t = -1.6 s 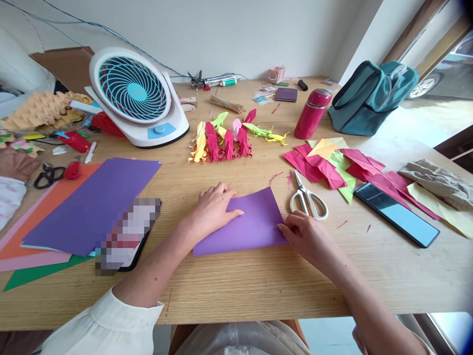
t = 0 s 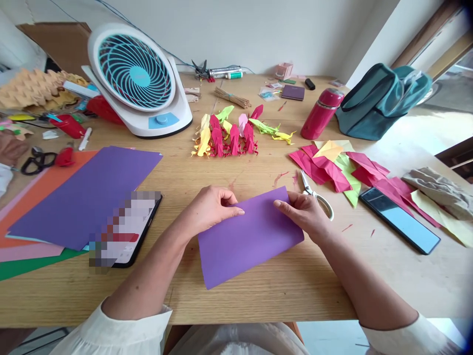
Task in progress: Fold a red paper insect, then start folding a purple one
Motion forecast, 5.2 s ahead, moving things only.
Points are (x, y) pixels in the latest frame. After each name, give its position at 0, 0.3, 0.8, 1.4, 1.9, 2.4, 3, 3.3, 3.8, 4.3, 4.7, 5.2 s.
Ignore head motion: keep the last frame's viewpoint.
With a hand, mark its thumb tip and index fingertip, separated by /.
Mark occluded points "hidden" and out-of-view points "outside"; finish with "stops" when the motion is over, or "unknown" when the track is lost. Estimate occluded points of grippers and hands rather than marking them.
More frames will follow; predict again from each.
purple paper sheet: (249, 235) (251, 240) (250, 243) (246, 248) (240, 248) (245, 248) (261, 258) (254, 256) (250, 264) (239, 238) (245, 251) (247, 247)
left hand: (245, 212)/(234, 215) (248, 215)/(237, 219) (246, 216)/(238, 219) (249, 209)/(241, 220) (239, 203)/(231, 214) (237, 200)/(225, 207) (236, 195)/(226, 201) (232, 190)/(225, 196) (233, 194)/(231, 198) (228, 195)/(233, 193) (243, 213)/(242, 220) (245, 216)/(240, 220)
right hand: (272, 202)/(270, 209) (273, 207)/(272, 210) (275, 202)/(276, 212) (273, 208)/(281, 213) (272, 210)/(272, 205) (276, 209)/(272, 195) (283, 201)/(283, 195) (292, 224)/(292, 220) (322, 297)/(302, 287) (271, 216)/(276, 224) (270, 210)/(289, 220) (280, 202)/(285, 207)

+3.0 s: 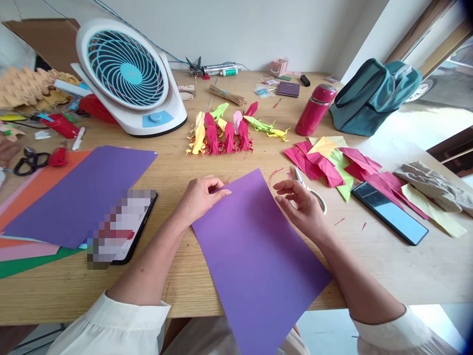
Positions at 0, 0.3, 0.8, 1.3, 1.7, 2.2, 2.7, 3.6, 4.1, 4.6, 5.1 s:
purple paper sheet: (255, 251) (248, 250) (245, 258) (234, 233) (239, 245) (240, 241) (243, 239) (243, 238) (244, 239) (243, 242) (243, 245)
left hand: (230, 191)/(221, 197) (226, 186)/(220, 193) (228, 191)/(226, 194) (222, 192)/(227, 189) (237, 209)/(237, 215) (239, 211)/(234, 215) (239, 211)/(236, 213) (241, 207)/(237, 215) (240, 206)/(237, 215) (239, 207)/(236, 216) (240, 210)/(239, 218)
right hand: (276, 196)/(277, 190) (285, 218)/(286, 214) (313, 287)/(294, 278) (264, 210)/(270, 219) (264, 205)/(282, 215) (273, 197)/(278, 201) (274, 194)/(275, 202) (273, 196)/(279, 205) (271, 199)/(281, 206) (272, 200)/(277, 206) (270, 199)/(276, 208)

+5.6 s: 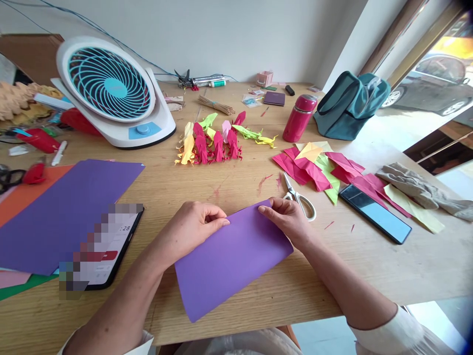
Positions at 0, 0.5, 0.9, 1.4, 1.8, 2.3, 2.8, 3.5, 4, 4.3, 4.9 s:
purple paper sheet: (232, 258) (232, 258) (232, 256) (232, 255) (232, 256) (232, 257) (233, 267) (242, 242) stops
left hand: (229, 221)/(228, 229) (229, 221)/(227, 229) (228, 220)/(226, 228) (228, 219)/(225, 228) (228, 219)/(224, 229) (228, 220)/(224, 229) (230, 228)/(224, 237) (225, 211)/(222, 197) (223, 204)/(216, 208) stops
right hand: (257, 209)/(267, 218) (259, 207)/(267, 218) (257, 210)/(267, 219) (256, 211)/(267, 219) (256, 211)/(266, 219) (255, 210)/(266, 219) (256, 212)/(253, 208) (259, 212)/(258, 219) stops

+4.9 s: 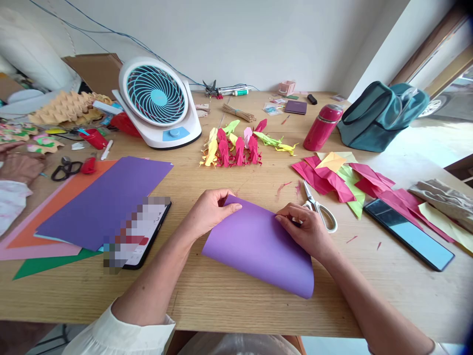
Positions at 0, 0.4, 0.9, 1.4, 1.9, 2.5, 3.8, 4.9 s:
purple paper sheet: (259, 245) (259, 245) (258, 245) (259, 245) (260, 250) (260, 267) (252, 262) (252, 260)
left hand: (244, 206)/(236, 208) (244, 205)/(235, 210) (245, 207)/(238, 210) (246, 207)/(238, 211) (249, 211)/(240, 212) (249, 228)/(246, 233) (246, 224)/(247, 225) (251, 250)/(253, 243)
right hand: (278, 216)/(276, 222) (278, 216)/(276, 224) (279, 216)/(277, 224) (278, 216)/(277, 224) (278, 219)/(278, 227) (270, 230)/(271, 236) (266, 241)/(258, 239) (262, 264)/(255, 259)

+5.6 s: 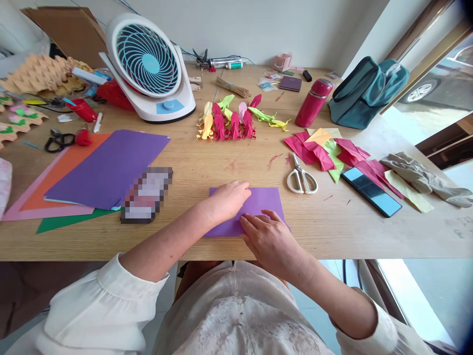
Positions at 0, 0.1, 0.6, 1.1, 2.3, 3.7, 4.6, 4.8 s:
left hand: (242, 201)/(244, 204) (241, 204)/(245, 204) (248, 213)/(247, 204) (249, 220)/(248, 204) (241, 235)/(250, 199) (241, 238)/(249, 198) (242, 237)/(252, 199) (247, 239)/(254, 206)
right hand: (245, 233)/(241, 229) (244, 237)/(240, 230) (242, 250)/(234, 239) (245, 254)/(235, 245) (251, 252)/(249, 239) (284, 254)/(288, 230) (256, 204)/(246, 189) (255, 205)/(247, 191)

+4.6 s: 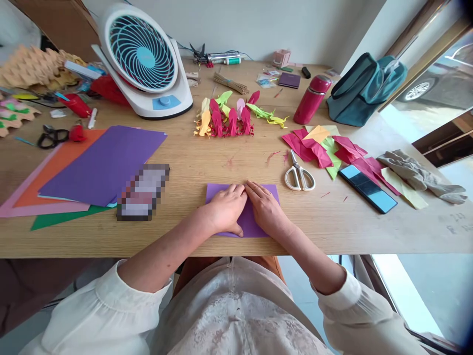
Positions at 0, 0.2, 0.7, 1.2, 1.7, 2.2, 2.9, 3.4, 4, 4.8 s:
left hand: (239, 233)/(249, 195) (244, 234)/(251, 202) (270, 270)/(255, 222) (262, 275)/(250, 223) (247, 274)/(235, 226) (224, 272)/(209, 230) (244, 208)/(240, 188) (234, 208)/(229, 187) stops
right hand: (253, 200)/(244, 185) (252, 201)/(244, 187) (254, 202)/(242, 189) (254, 201)/(241, 189) (254, 201)/(241, 189) (256, 201)/(242, 189) (252, 201)/(244, 187) (251, 203)/(255, 185) (240, 222)/(240, 199) (272, 230)/(278, 202)

